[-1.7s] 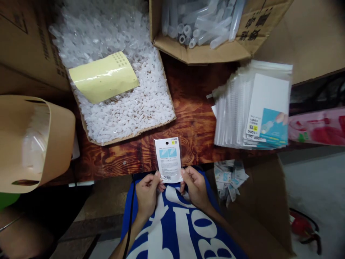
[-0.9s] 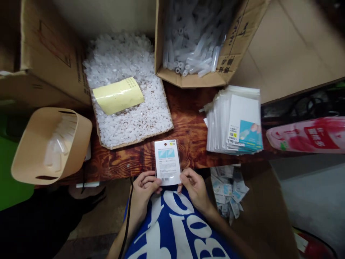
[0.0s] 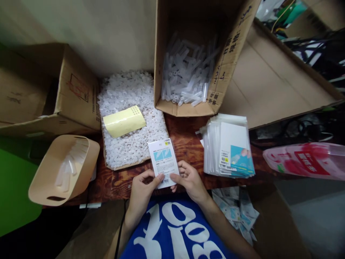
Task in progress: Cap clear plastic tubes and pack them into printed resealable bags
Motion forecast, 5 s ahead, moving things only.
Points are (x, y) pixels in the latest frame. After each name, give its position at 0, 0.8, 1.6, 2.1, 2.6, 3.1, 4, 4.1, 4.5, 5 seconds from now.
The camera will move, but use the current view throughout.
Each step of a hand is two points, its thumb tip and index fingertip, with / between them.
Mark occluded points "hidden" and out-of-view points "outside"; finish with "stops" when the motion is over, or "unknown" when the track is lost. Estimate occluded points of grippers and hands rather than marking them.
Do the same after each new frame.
printed resealable bag: (164, 163) (165, 159) (165, 163) (167, 164) (167, 164) (170, 168) (168, 168) (164, 164) (166, 164) (167, 164)
left hand: (162, 176)/(160, 180) (165, 174)/(167, 170) (171, 178)/(171, 178) (168, 178)/(172, 181) (171, 179)/(175, 181) (171, 195)/(172, 192) (161, 179)/(161, 183) (160, 176)/(159, 179) (161, 177)/(163, 179) (163, 177)/(162, 181)
right hand: (171, 175)/(173, 171) (174, 169)/(174, 171) (167, 163)/(164, 160) (167, 160)/(163, 161) (167, 159)/(165, 161) (173, 159)/(167, 159) (178, 160)/(167, 162) (179, 167)/(168, 159) (172, 175)/(176, 171) (174, 182)/(173, 163)

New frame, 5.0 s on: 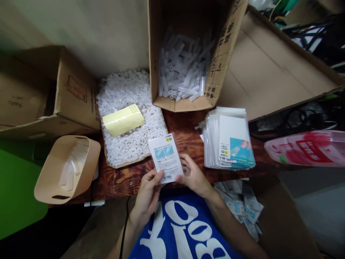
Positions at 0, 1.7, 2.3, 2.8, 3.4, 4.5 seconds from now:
clear plastic tube: hidden hidden hidden (158, 132) (166, 142) (162, 137)
small white tube plug: hidden hidden (130, 148) (154, 130) (154, 146) hidden
left hand: (163, 172)/(163, 176) (141, 143)/(142, 141) (141, 138)/(144, 130) (154, 134)/(155, 131) (150, 149)/(153, 147) (135, 134)/(143, 134)
right hand: (173, 175)/(173, 158) (168, 96)/(166, 97) (183, 92)/(183, 88) (158, 135)/(154, 137) (156, 147)/(164, 143) (155, 138)/(159, 138)

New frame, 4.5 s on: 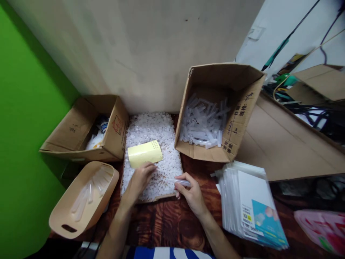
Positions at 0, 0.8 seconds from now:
left hand: (155, 172)/(161, 173) (167, 176)/(165, 175)

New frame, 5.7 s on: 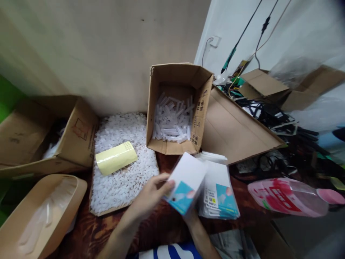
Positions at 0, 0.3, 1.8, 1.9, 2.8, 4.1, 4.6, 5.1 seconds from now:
printed resealable bag: (185, 183) (141, 205) (76, 238) (77, 236) (120, 218) (149, 212) (146, 214) (146, 216)
white adhesive backing strip: hidden (154, 171) (79, 208) (74, 207) (141, 168) hidden hidden hidden
left hand: (175, 181)/(177, 183) (130, 202)/(134, 201) (75, 247)/(73, 230) (74, 243)/(72, 227) (119, 208)/(127, 188) (148, 180)/(151, 181) (145, 186)/(148, 185) (144, 187)/(145, 191)

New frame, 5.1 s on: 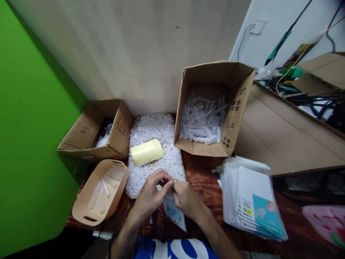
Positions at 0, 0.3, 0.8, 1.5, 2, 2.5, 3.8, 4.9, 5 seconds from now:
printed resealable bag: (174, 208) (175, 209) (174, 210) (173, 203) (179, 191) (180, 190) (172, 174) (175, 194) (175, 194)
white adhesive backing strip: hidden hidden hidden (90, 120) (91, 145) stops
left hand: (173, 181)/(173, 185) (171, 183)/(175, 184) (167, 185)/(173, 184) (90, 115)/(94, 122) (162, 217)/(168, 212) (142, 182)/(143, 176) (163, 181)/(164, 181) (168, 214)/(170, 219) (168, 214)/(170, 219)
right hand: (174, 188)/(167, 189) (174, 189)/(167, 189) (172, 191)/(164, 190) (175, 182)/(166, 173) (184, 175)/(178, 166) (187, 172)/(183, 164) (186, 181)/(183, 182) (187, 211)/(190, 217) (187, 210)/(190, 217)

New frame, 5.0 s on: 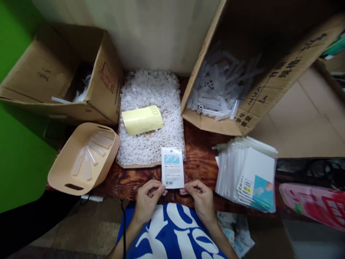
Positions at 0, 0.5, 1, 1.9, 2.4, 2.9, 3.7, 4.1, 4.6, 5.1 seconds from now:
printed resealable bag: (172, 168) (172, 168) (172, 170) (175, 171) (196, 178) hidden hidden hidden hidden hidden
clear plastic tube: hidden hidden hidden hidden hidden hidden (186, 123) (165, 153) (194, 159) (186, 159)
small white tube plug: hidden hidden hidden hidden hidden hidden hidden (162, 150) (174, 154) (171, 155)
left hand: (165, 187)/(166, 190) (165, 183)/(164, 191) (165, 180)/(163, 192) (179, 188)/(174, 178) (201, 201)/(199, 196) (164, 149)/(166, 148) (158, 146)/(156, 139) (162, 152)/(160, 152) (176, 157)/(173, 155) (171, 157)/(172, 157)
right hand: (185, 184)/(186, 188) (184, 182)/(186, 189) (185, 179)/(187, 192) (180, 188)/(182, 176) (221, 185)/(195, 183) unknown

